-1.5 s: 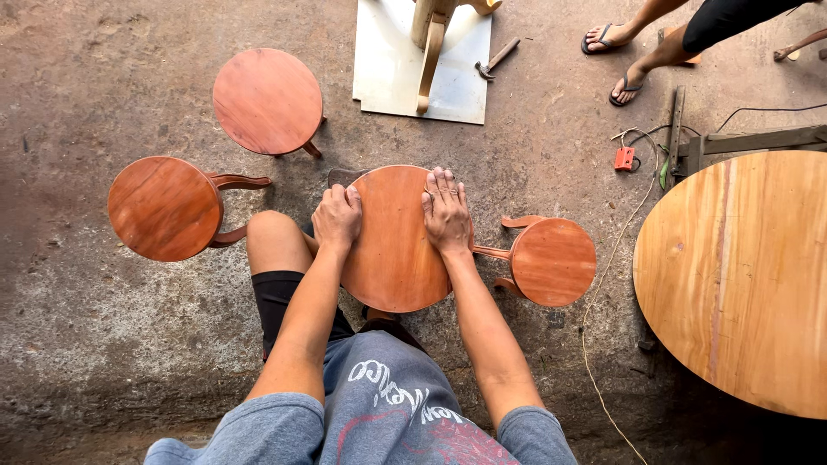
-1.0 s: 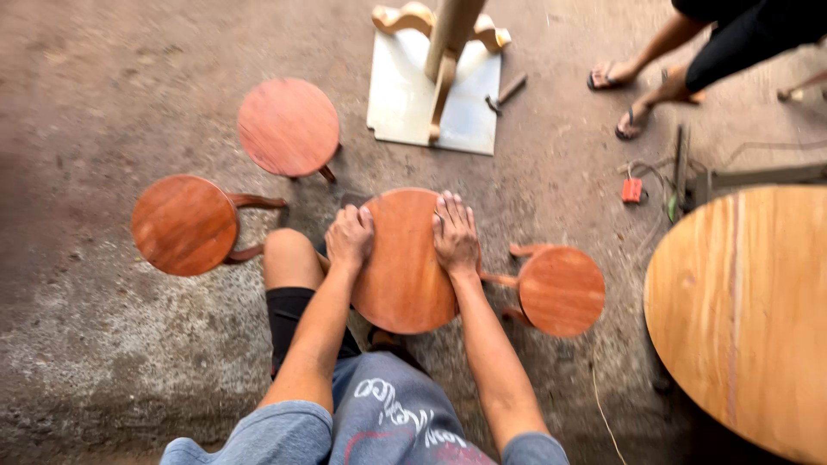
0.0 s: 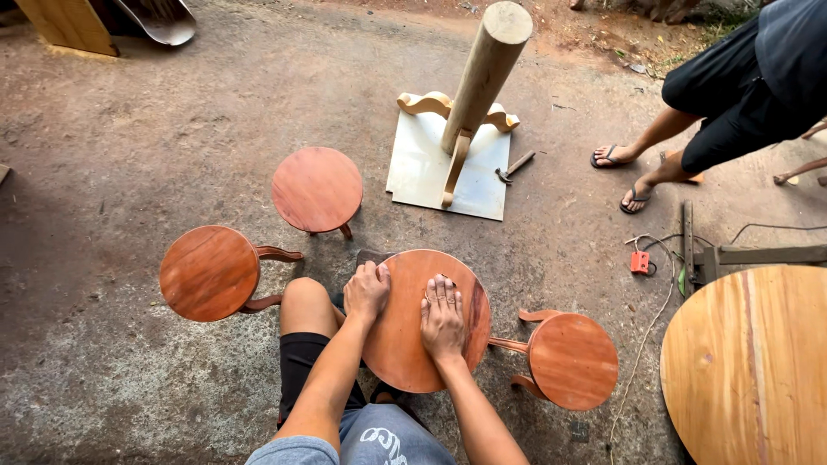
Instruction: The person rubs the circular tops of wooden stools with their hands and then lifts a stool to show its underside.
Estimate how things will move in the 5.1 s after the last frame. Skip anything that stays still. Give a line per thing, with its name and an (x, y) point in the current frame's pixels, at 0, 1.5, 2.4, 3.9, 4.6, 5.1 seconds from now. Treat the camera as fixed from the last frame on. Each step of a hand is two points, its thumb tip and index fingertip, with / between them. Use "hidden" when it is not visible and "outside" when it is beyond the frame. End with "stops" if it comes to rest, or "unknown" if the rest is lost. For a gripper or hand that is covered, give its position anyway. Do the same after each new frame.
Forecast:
round reddish wooden stool with a dark streak: (423, 320) (423, 320) (434, 309) (432, 308) (416, 306) (413, 299)
left hand: (382, 266)/(374, 273) (381, 266)/(377, 275) (399, 316)/(371, 285) (399, 311)/(368, 279) (388, 305)/(367, 277) (381, 305)/(367, 273)
right hand: (426, 301)/(435, 280) (445, 300)/(452, 278) (461, 289)/(468, 271) (464, 289)/(473, 271) (446, 299)/(462, 281) (418, 324)/(435, 306)

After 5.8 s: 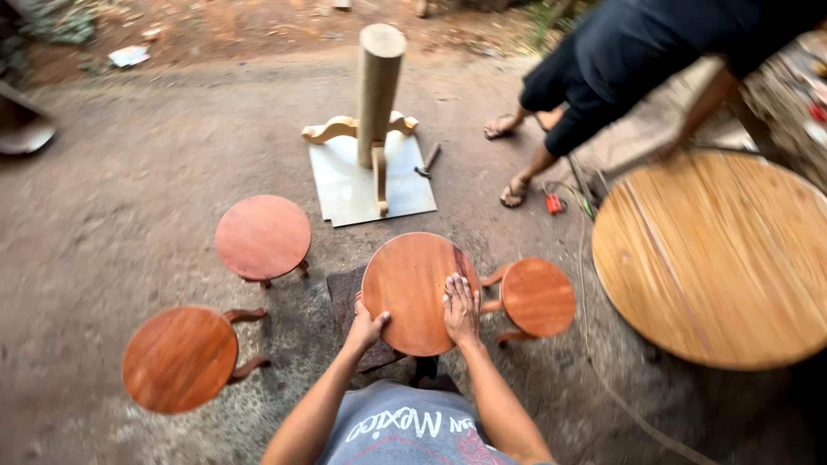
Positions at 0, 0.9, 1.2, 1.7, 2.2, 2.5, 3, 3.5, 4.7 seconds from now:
round reddish wooden stool with a dark streak: (420, 293) (428, 314) (430, 317) (420, 329) (418, 335) stops
left hand: (386, 313)/(364, 295) (390, 336)/(371, 336) (391, 342)/(372, 342) (381, 359)/(367, 353) (383, 370)/(374, 355) (380, 373)/(346, 334) (415, 372)/(407, 312) stops
right hand: (446, 298)/(450, 278) (472, 271)/(468, 265) (467, 276)/(468, 276) (455, 287)/(460, 277) (455, 299)/(461, 287) stops

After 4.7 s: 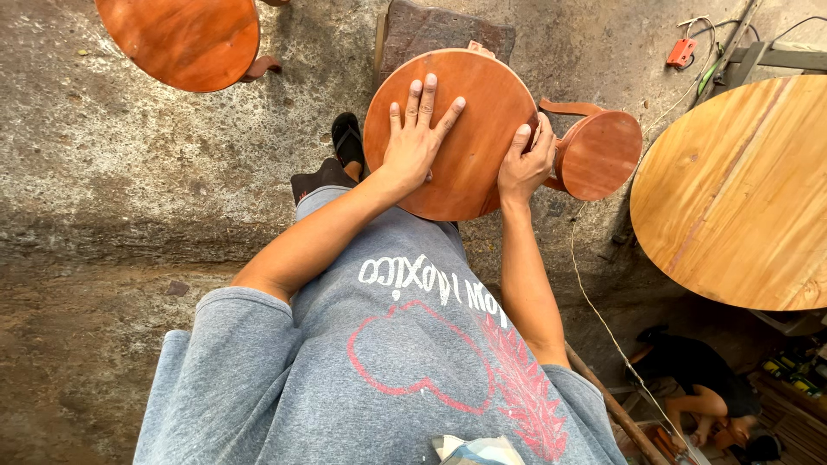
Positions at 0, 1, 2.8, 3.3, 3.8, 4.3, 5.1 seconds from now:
left hand: (424, 170)/(461, 99) (426, 171)/(460, 100) (425, 170)/(461, 100) (427, 163)/(462, 102) (427, 163)/(457, 100) (434, 168)/(435, 89) (411, 161)/(437, 96)

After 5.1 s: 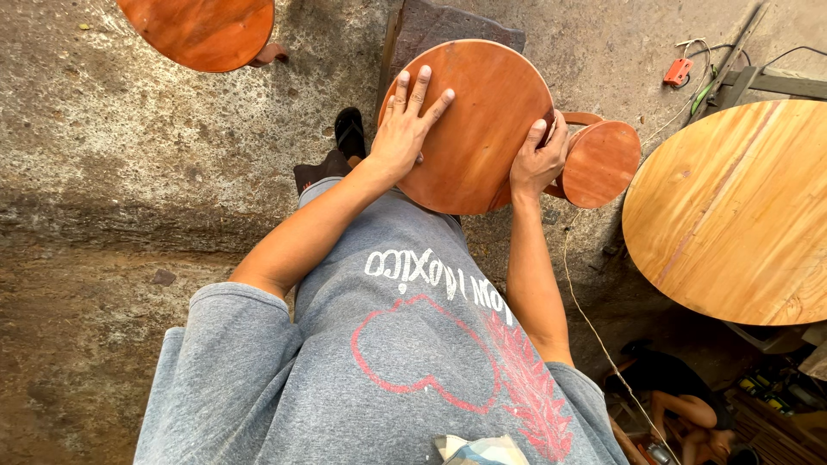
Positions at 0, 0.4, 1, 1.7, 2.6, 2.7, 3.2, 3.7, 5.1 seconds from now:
round reddish wooden stool with a dark streak: (467, 127) (467, 126) (468, 126) (466, 126) (466, 124) (465, 121) (464, 121) (478, 119) (517, 104)
left hand: (417, 154)/(449, 90) (417, 154)/(455, 101) (420, 152)/(455, 103) (418, 154)/(454, 102) (415, 153)/(453, 89) (415, 145)/(456, 84) (417, 173)/(451, 87) (429, 167)/(458, 77) (468, 144)/(490, 60)
right hand: (541, 120)/(554, 110) (542, 120)/(554, 110) (545, 118)/(556, 108) (542, 118)/(555, 110) (523, 127)/(550, 103) (518, 127)/(545, 102) (515, 128)/(543, 103) (465, 153)/(482, 125) (563, 135)/(588, 115)

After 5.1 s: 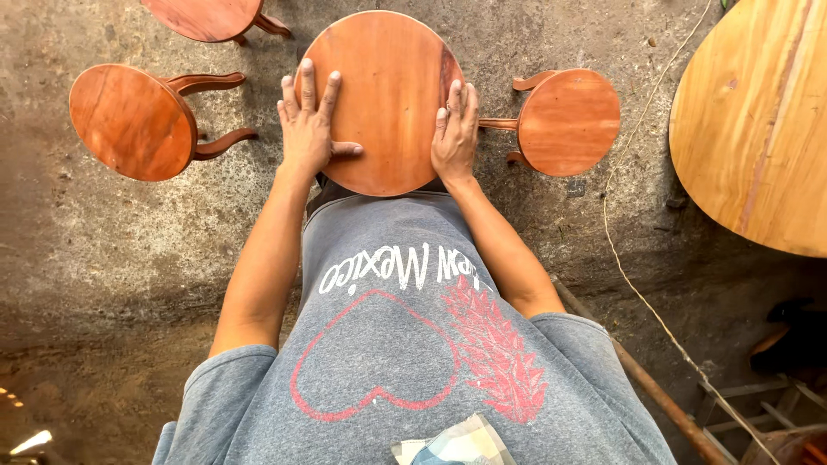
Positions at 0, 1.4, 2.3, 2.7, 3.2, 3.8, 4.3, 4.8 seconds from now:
round reddish wooden stool with a dark streak: (379, 103) (377, 98) (367, 105) (364, 109) (354, 104) (355, 95) (363, 106) (368, 113)
left hand: (359, 158)/(333, 76) (355, 143)/(310, 58) (357, 140)/(309, 59) (353, 136)/(307, 63) (319, 104)/(295, 62) (317, 99)/(296, 57) (322, 100)/(302, 61) (321, 100)/(299, 69)
right hand: (440, 111)/(456, 82) (441, 103)/(450, 70) (432, 105)/(440, 73) (413, 108)/(427, 77) (407, 100)/(424, 72) (406, 96)/(424, 68) (404, 129)/(416, 100) (446, 197)/(450, 169)

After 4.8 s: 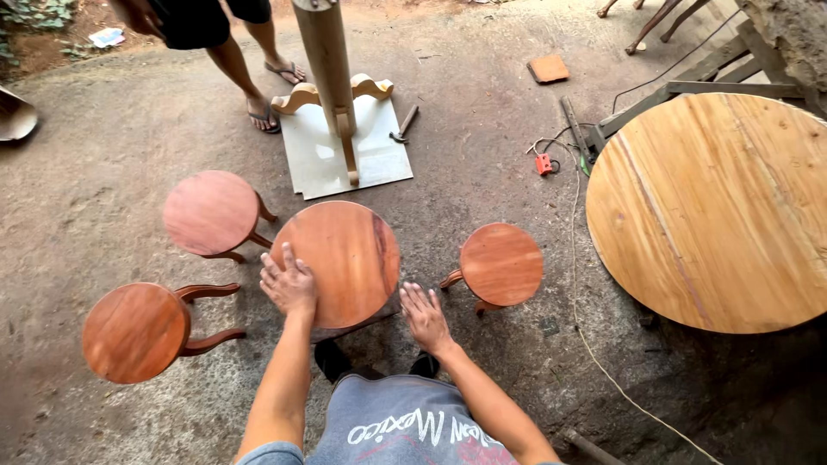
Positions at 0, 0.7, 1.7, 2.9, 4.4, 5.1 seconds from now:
round reddish wooden stool with a dark streak: (335, 264) (330, 265) (343, 251) (363, 260) (362, 255) (355, 257)
left hand: (299, 260)/(282, 243) (290, 262)/(270, 248) (299, 250)/(272, 238) (315, 253)/(293, 250) (309, 252)/(290, 252) (302, 257)/(282, 258)
right hand: (405, 310)/(403, 288) (501, 379)/(503, 383) (412, 218)/(421, 228) (364, 234)/(345, 223) (354, 238)/(340, 225) (358, 255)/(348, 236)

